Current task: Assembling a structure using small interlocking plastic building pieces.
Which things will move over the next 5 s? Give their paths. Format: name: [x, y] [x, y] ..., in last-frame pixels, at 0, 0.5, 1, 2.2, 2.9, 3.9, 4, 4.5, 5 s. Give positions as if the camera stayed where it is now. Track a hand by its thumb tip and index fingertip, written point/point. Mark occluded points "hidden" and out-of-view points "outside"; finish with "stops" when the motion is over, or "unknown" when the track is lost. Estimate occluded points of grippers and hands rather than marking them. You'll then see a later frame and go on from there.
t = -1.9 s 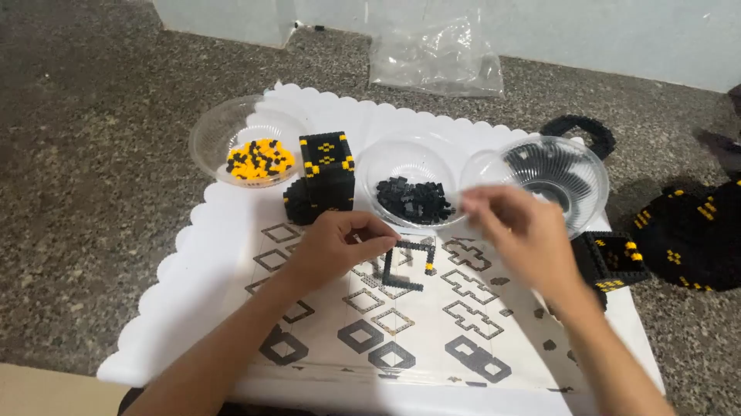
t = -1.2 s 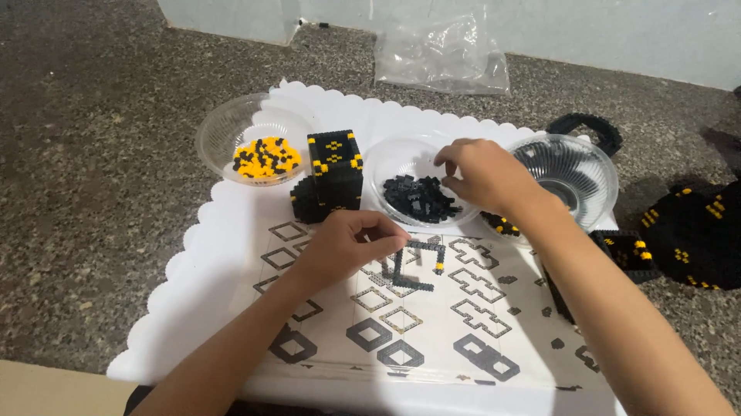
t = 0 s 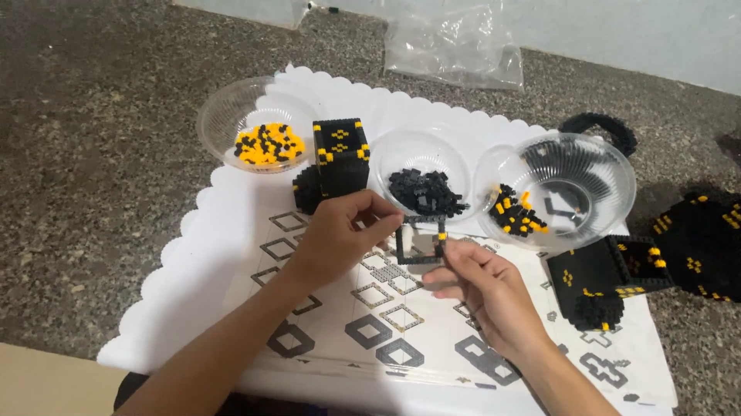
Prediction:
black square brick frame with a yellow piece: [420, 239] [410, 250] [408, 252] [411, 253] [413, 249] [413, 252] [413, 259] [407, 274] [398, 281]
small black connecting brick: [441, 251] [425, 258] [428, 257] [431, 260] [433, 260] [434, 263] hidden hidden hidden
left hand: [399, 220]/[398, 224] [402, 234]/[414, 220] [426, 236]/[438, 229] [430, 238]/[444, 229] [430, 238]/[443, 225] [432, 239]/[445, 226] [426, 247]/[441, 234] [384, 252]/[386, 235] [367, 246]/[365, 238]
right hand: [451, 255]/[438, 251] [426, 266]/[421, 267] [435, 264]/[421, 258] [437, 266]/[425, 261] [426, 282]/[425, 256] [430, 280]/[425, 259] [425, 290]/[425, 246] [427, 299]/[430, 239] [417, 305]/[406, 255]

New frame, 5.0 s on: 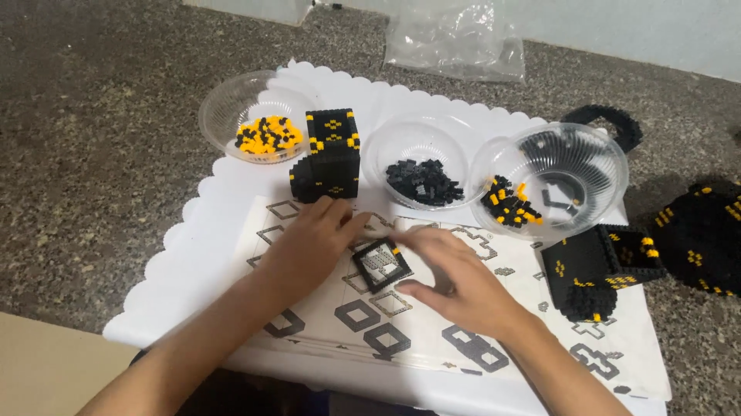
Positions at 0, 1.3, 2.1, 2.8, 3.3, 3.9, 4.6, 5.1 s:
black square brick frame with a yellow piece: [381, 265] [396, 268] [393, 268] [393, 274] [394, 276] [386, 272] [388, 270] [366, 262]
small white plastic hammer: [373, 222] [398, 271] [388, 284] [370, 275] [367, 227] [396, 240] [360, 240] [338, 244]
left hand: [356, 233]/[356, 226] [375, 272]/[381, 276] [369, 297]/[366, 301] [340, 286]/[352, 283] [340, 235]/[354, 239] [371, 248]/[388, 240] [332, 250]/[354, 245] [311, 250]/[327, 244]
right hand: [399, 288]/[389, 239] [399, 303]/[411, 233] [413, 302]/[408, 247] [408, 304]/[407, 253] [407, 302]/[407, 243] [385, 315]/[413, 216] [397, 302]/[409, 220] [380, 312]/[374, 250]

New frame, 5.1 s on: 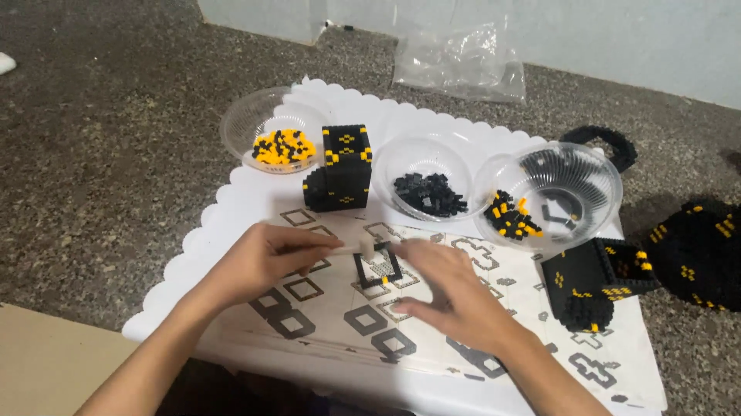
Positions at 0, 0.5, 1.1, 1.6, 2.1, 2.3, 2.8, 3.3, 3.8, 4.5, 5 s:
black square brick frame with a yellow piece: [377, 266] [398, 277] [401, 286] [399, 278] [423, 291] [417, 286] [416, 284] [411, 286] [409, 281] [422, 247] [413, 252]
small white plastic hammer: [351, 248] [369, 260] [365, 239] [376, 237] [375, 218] [397, 267] [395, 259] [376, 253] [306, 227] [253, 206] [253, 206]
left hand: [326, 253]/[340, 249] [337, 269]/[359, 261] [342, 244]/[354, 239] [350, 243]/[368, 232] [350, 227]/[368, 216] [370, 268]/[385, 263] [368, 257]/[386, 258] [358, 258]/[365, 258] [283, 228]/[297, 219] [416, 221]/[418, 224] [403, 227]/[409, 227]
right hand: [391, 312]/[385, 255] [404, 301]/[402, 252] [413, 307]/[401, 250] [408, 306]/[409, 237] [403, 321]/[432, 219] [402, 313]/[431, 214] [411, 309]/[420, 228] [418, 312]/[419, 230] [395, 317]/[405, 248] [430, 280]/[450, 214] [437, 261]/[432, 244]

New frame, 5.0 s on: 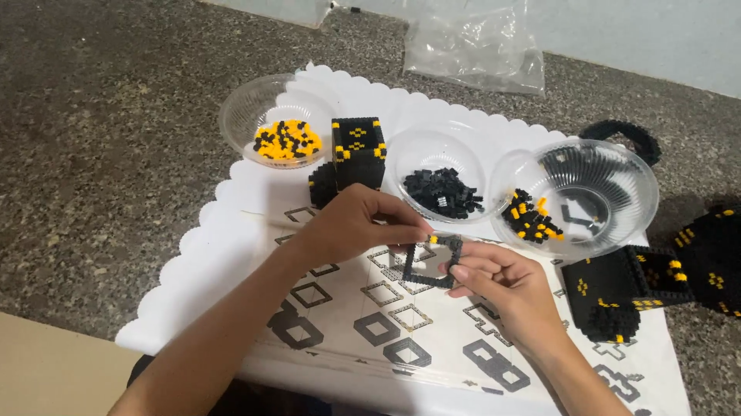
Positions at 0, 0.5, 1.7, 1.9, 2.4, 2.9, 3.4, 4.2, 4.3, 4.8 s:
left hand: [424, 236]/[429, 236] [417, 236]/[428, 228] [387, 222]/[393, 228] [407, 242]/[417, 235] [406, 240]/[414, 232] [406, 237]/[413, 229] [408, 236]/[412, 233] [405, 237]/[410, 232] stops

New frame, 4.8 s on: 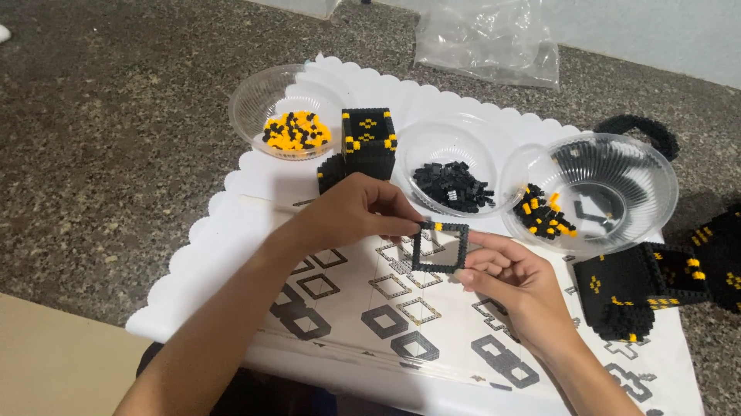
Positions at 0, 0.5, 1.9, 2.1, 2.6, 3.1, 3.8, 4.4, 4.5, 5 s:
black square brick frame with a yellow piece: [440, 247] [435, 247] [394, 265] [373, 250] [364, 243] [367, 262] stops
clear plastic bowl of black bricks: [452, 169] [452, 169] [452, 169] [452, 169] [452, 169] [452, 169] [438, 176] stops
left hand: [415, 232]/[419, 228] [411, 227]/[415, 224] [394, 253]/[395, 248] [379, 234]/[382, 234] [367, 223]/[371, 226] [417, 227]/[434, 194] [411, 208]/[415, 203] [420, 213]/[422, 207] [420, 213]/[422, 208] [427, 222]/[429, 216]
right hand: [462, 276]/[463, 239] [459, 278]/[456, 248] [434, 312]/[418, 265] [436, 306]/[420, 274] [556, 204]/[546, 188] [544, 168]/[541, 155] [451, 192]/[444, 182] [461, 198]/[454, 181] [453, 200]/[447, 185] [462, 191]/[445, 169]

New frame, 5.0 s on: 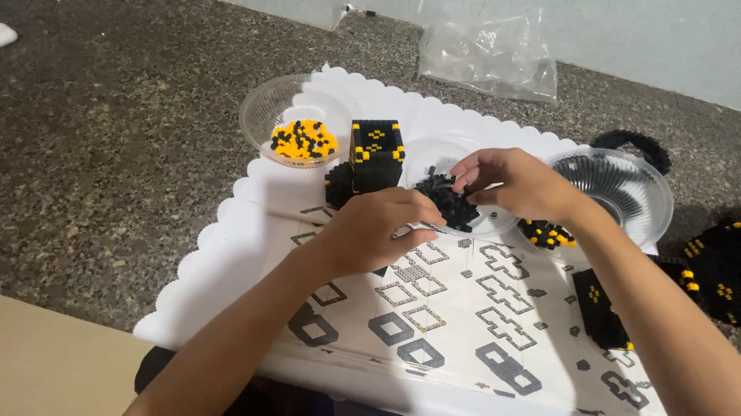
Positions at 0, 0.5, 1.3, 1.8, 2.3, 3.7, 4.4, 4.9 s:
tiny black brick: hidden hidden [458, 170] [459, 174] [461, 178] [468, 209] [454, 267] [449, 266]
tiny black brick: hidden hidden hidden hidden hidden [450, 214] [427, 214] [443, 238]
left hand: [437, 230]/[438, 224] [438, 230]/[438, 227] [435, 231]/[438, 228] [437, 229]/[438, 228] [437, 219]/[443, 220] [442, 225]/[455, 200] [424, 212]/[422, 212] [444, 233]/[447, 228]
right hand: [468, 200]/[451, 178] [464, 189]/[451, 179] [469, 176]/[455, 170] [473, 191]/[465, 181] [466, 186]/[460, 176] [464, 218]/[451, 183] [460, 270]/[444, 263] [448, 277]/[439, 263]

